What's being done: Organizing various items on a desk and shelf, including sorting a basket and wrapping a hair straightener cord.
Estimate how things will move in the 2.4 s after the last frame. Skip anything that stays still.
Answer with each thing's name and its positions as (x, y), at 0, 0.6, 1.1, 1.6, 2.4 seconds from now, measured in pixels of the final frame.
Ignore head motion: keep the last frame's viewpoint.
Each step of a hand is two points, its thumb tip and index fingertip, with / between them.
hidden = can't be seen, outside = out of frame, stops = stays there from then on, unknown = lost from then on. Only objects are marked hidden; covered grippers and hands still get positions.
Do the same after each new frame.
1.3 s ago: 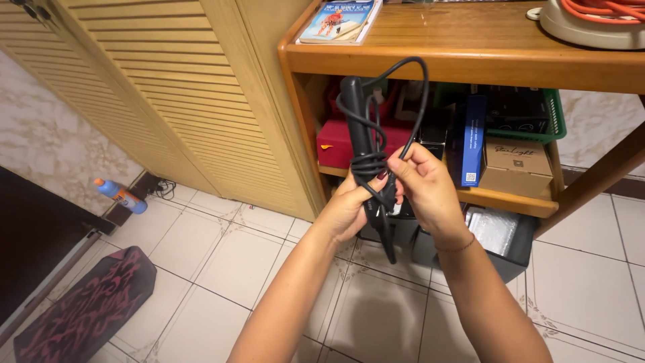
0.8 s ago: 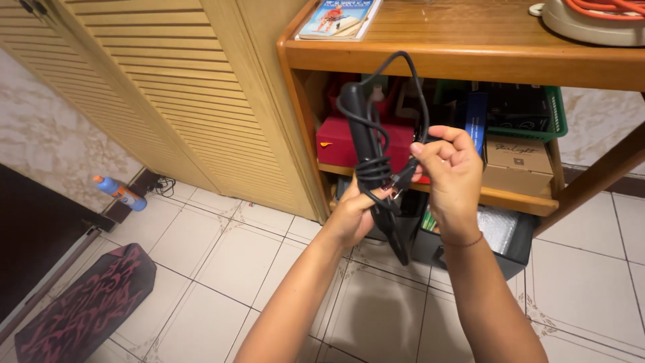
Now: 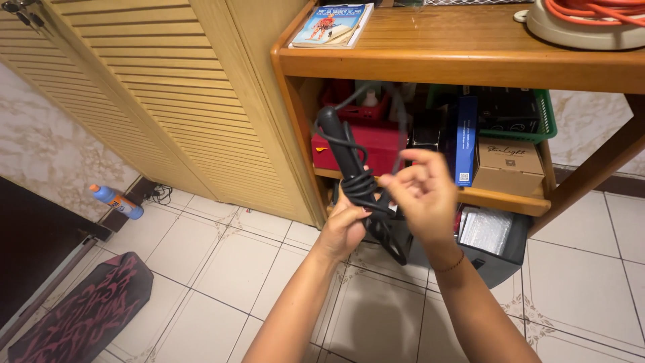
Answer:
black hair straightener with cord: (360, 186) (346, 169) (369, 210) (466, 202) (450, 235)
left hand: (373, 216)/(363, 174) (359, 196)/(342, 145) (390, 229)/(369, 197) (440, 220)/(430, 187) (435, 257)/(431, 241)
right hand: (383, 178)/(403, 155) (377, 214)/(371, 181) (412, 257)/(424, 229) (434, 211)/(458, 182) (461, 250)/(454, 231)

